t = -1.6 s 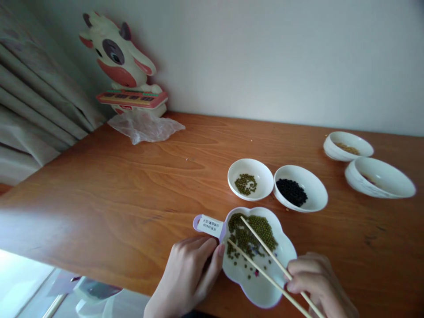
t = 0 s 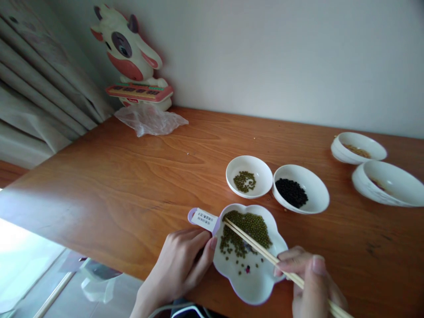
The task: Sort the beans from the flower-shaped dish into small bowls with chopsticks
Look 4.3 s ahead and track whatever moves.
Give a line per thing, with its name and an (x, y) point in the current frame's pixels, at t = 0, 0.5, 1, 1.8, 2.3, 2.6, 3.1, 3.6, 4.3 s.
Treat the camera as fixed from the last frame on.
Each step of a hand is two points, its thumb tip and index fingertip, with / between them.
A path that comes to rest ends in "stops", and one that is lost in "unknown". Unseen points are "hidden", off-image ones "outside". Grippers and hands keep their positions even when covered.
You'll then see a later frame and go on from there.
pair of wooden chopsticks: (281, 265) (298, 269) (280, 271) (288, 275) (283, 283) (287, 286) (287, 288) (276, 275) (285, 285)
right hand: (316, 265)/(283, 274) (348, 269)/(305, 279) outside/(282, 279) (331, 289)/(289, 287) outside/(282, 298) (352, 315)/(286, 301) outside/(291, 307) (330, 312)/(275, 287) outside/(282, 297)

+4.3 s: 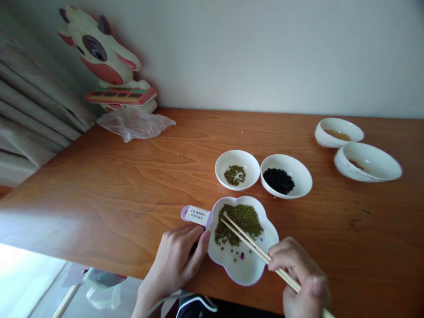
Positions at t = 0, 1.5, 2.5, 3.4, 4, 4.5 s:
pair of wooden chopsticks: (273, 264) (282, 265) (281, 260) (287, 270) (289, 266) (289, 266)
right hand: (322, 287)/(272, 275) (348, 299)/(281, 275) (314, 261)/(274, 260) (350, 293)/(285, 278) (354, 292)/(292, 274) (351, 293)/(290, 274)

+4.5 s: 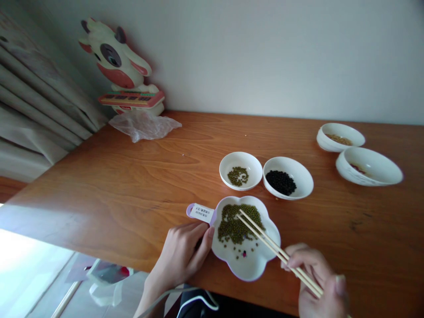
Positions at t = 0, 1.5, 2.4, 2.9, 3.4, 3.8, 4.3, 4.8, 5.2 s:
pair of wooden chopsticks: (290, 262) (291, 269) (293, 270) (326, 254) (320, 257) (299, 280) (300, 280) (301, 281) (298, 278)
right hand: (348, 287)/(290, 271) outside/(297, 278) outside/(297, 283) outside/(332, 264) outside/(325, 269) outside/(306, 294) outside/(306, 295) outside/(307, 299) outside/(304, 294)

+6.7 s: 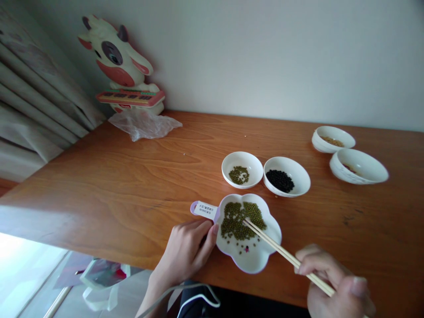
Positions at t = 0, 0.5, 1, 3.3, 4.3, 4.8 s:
pair of wooden chopsticks: (298, 264) (310, 269) (317, 260) hidden (286, 235) (295, 228)
right hand: (368, 287)/(303, 280) (356, 269)/(307, 273) (328, 251)/(313, 262) unknown

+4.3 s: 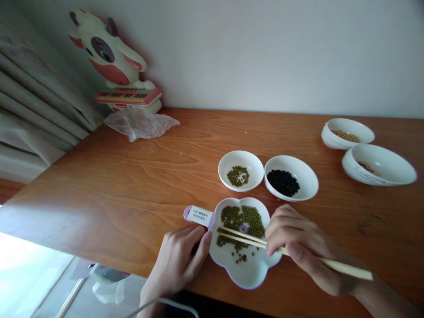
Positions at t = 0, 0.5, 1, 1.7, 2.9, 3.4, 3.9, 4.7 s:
pair of wooden chopsticks: (286, 251) (298, 243) (298, 248) (288, 250) (289, 251) (292, 251) (295, 251) (292, 248)
right hand: (285, 251)/(273, 261) (314, 229)/(291, 254) (323, 243)/(289, 258) (294, 241)/(279, 258) (316, 252)/(280, 258) (315, 249)/(280, 260) (327, 249)/(283, 259) (331, 246)/(280, 255)

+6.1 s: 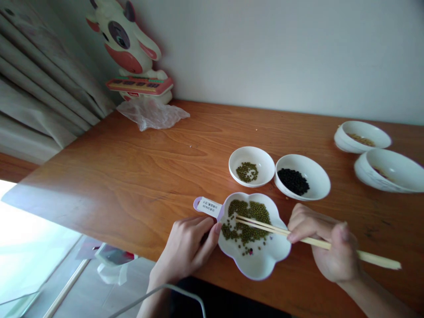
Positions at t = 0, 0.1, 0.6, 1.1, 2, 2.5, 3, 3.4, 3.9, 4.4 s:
pair of wooden chopsticks: (307, 240) (310, 241) (311, 239) (311, 239) (312, 240) (325, 239) (310, 243) (309, 241) (310, 236) (303, 235)
right hand: (345, 229)/(293, 247) (347, 232)/(295, 250) (380, 237)/(300, 247) (374, 237)/(299, 246) (356, 229)/(298, 247) (385, 227)/(313, 246) (374, 237)/(297, 249) (362, 232)/(296, 248) (374, 224)/(298, 245) (347, 224)/(289, 243)

